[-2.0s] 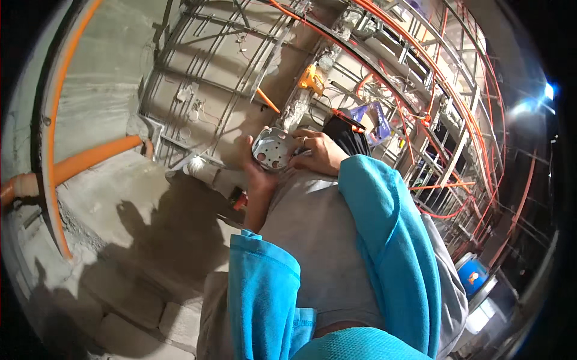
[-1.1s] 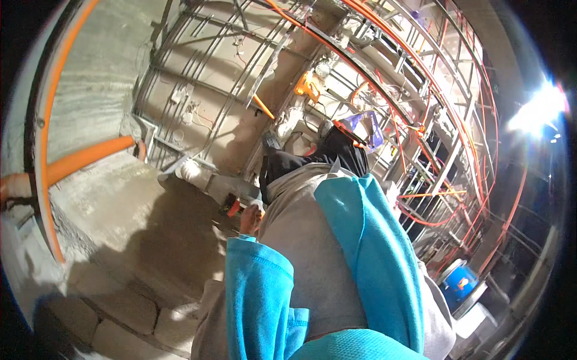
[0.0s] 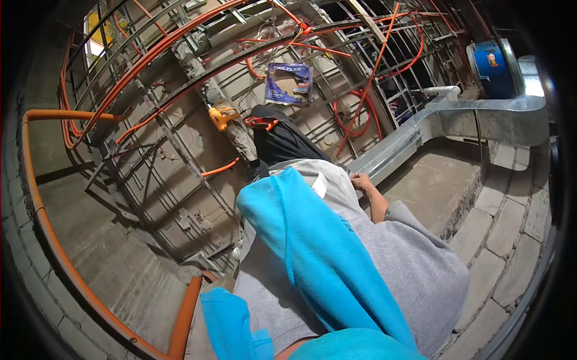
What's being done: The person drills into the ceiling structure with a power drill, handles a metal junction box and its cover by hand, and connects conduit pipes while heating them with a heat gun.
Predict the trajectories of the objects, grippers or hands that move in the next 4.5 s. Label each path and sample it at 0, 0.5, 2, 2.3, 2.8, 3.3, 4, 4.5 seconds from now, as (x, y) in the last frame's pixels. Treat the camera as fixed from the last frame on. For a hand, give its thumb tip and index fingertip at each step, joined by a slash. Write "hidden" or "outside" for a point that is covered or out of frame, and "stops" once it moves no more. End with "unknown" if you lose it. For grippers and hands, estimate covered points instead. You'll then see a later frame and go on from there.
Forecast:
metal junction box with orange fitting: hidden (321, 107) (220, 93) (213, 98) stops
left hand: (247, 230)/(247, 230) (253, 233)/(251, 232) (196, 146)/(182, 156) (195, 152)/(181, 166) (192, 158)/(180, 171) (189, 166)/(176, 178) (191, 158)/(183, 167) (187, 167)/(179, 174)
right hand: (344, 178)/(347, 180) (329, 114)/(333, 117) (226, 93)/(230, 91) (218, 100)/(219, 100) (220, 100)/(218, 97) (233, 98)/(228, 93) (313, 54)/(317, 51) (318, 51)/(320, 46)

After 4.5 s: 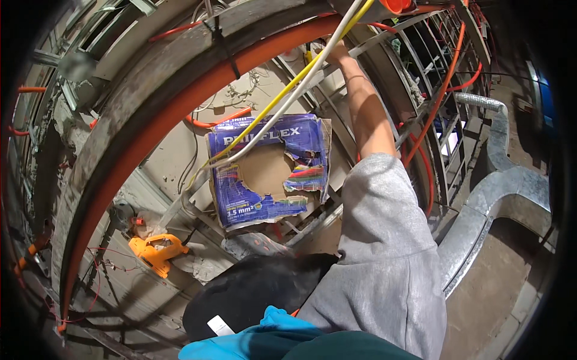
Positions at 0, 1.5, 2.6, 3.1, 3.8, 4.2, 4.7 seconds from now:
long straight orange conduit pipe: (185, 28) (237, 21) (271, 72) (409, 261) hidden (136, 355) (121, 308)
left hand: (151, 355)/outside outside outside (152, 359)/outside outside outside/(175, 358) outside
right hand: (314, 50)/(317, 37) (304, 37)/(311, 26) (377, 60)/(375, 51) (315, 202)/(306, 154) (233, 319)/(216, 299) (217, 354)/(185, 314) outside

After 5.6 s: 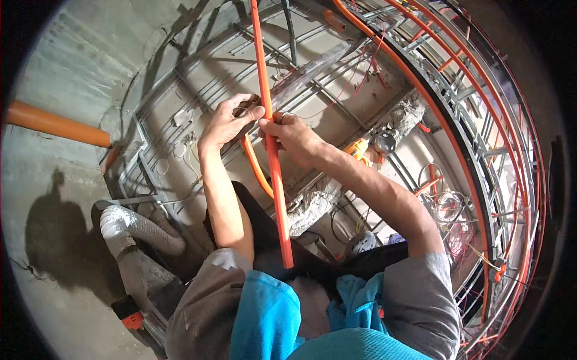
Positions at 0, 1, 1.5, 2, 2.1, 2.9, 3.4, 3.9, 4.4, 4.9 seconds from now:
long straight orange conduit pipe: (269, 124) (268, 115) (267, 113) (268, 112) (268, 116) (259, 112) stops
left hand: (265, 109)/(260, 100) (269, 115)/(261, 103) (270, 116)/(261, 103) (266, 113)/(258, 102) (258, 102)/(256, 99) (231, 88)/(233, 101) (237, 87)/(237, 99) (238, 89)/(237, 102) (239, 87)/(240, 98) (237, 91)/(237, 104)
right hand: (260, 120)/(261, 130) (260, 128)/(266, 135) (259, 127)/(267, 135) (263, 129)/(271, 138) (263, 127)/(271, 136) (254, 133)/(268, 137) stops

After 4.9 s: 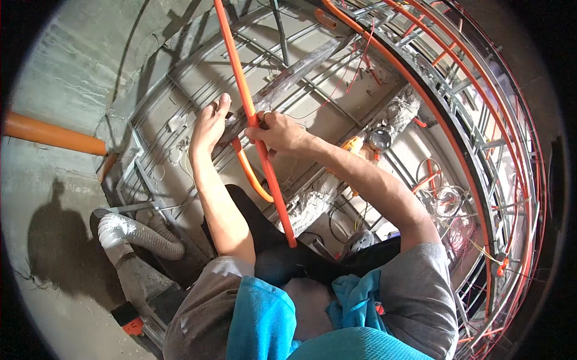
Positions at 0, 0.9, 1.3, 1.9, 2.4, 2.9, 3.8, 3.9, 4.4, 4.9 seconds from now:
left hand: (226, 93)/(228, 106) (228, 90)/(229, 108) (230, 91)/(227, 113) (227, 90)/(231, 101) (226, 91)/(230, 102) (225, 94)/(226, 103) (226, 91)/(230, 100) (225, 91)/(229, 100) (227, 95)/(228, 105) (248, 103)/(242, 109)
right hand: (247, 132)/(259, 135) (247, 130)/(259, 135) (248, 132)/(260, 134) (249, 130)/(259, 133) (249, 130)/(261, 136) (249, 130)/(259, 135) (248, 129)/(258, 133) (248, 127)/(257, 134) (243, 134)/(254, 139) (235, 129)/(249, 138)

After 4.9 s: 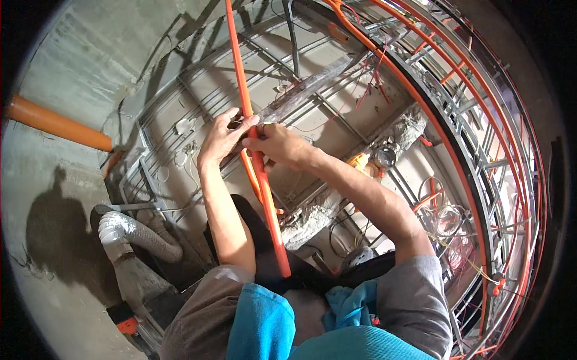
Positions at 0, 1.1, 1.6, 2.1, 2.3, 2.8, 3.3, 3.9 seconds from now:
long straight orange conduit pipe: (250, 119) (249, 127) (248, 129) (253, 129) (252, 125) (254, 116) (255, 110) (249, 105)
left hand: (258, 117)/(251, 121) (252, 119)/(249, 116) (248, 115)/(245, 116) (232, 98)/(237, 111) (229, 100)/(227, 115) (229, 100)/(229, 118) (236, 100)/(229, 114) (232, 108)/(227, 119)
right hand: (243, 142)/(256, 151) (247, 174)/(265, 180) (249, 175)/(264, 182) (253, 154)/(261, 160) (247, 151)/(257, 158) (247, 141)/(254, 149) (250, 141)/(261, 141) (249, 143)/(258, 150)

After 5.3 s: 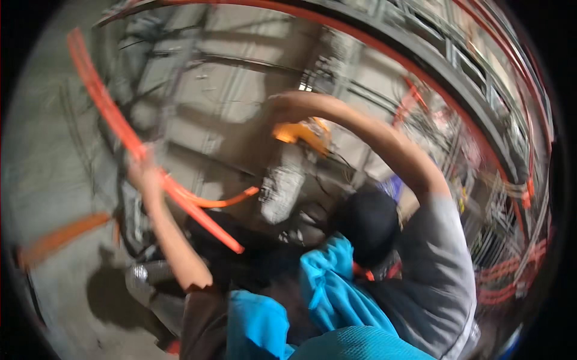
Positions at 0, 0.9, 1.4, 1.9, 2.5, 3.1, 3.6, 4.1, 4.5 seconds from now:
long straight orange conduit pipe: (138, 151) (149, 129) (146, 111) (148, 112) (150, 107) (158, 111) (158, 110) (148, 126) (162, 112)
yellow-orange heat gun: (300, 133) (304, 116) (303, 116) (300, 117) (238, 96) (141, 104) (113, 137) (188, 83) (179, 122)
left hand: (149, 147)/(148, 151) (158, 131)/(156, 136) (158, 138)/(151, 136) (158, 145)/(149, 136) (151, 131)/(144, 125) (159, 119)/(148, 118) (156, 128)/(147, 121) (148, 149)/(143, 140) (156, 153)/(150, 141)
right hand: (281, 130)/(288, 126) (316, 134)/(318, 115) (314, 136)/(314, 119) (318, 142)/(318, 117) (319, 126)/(304, 102) (232, 120)/(236, 97) (216, 147)/(226, 110) (258, 93)/(263, 83) (266, 121)/(272, 98)

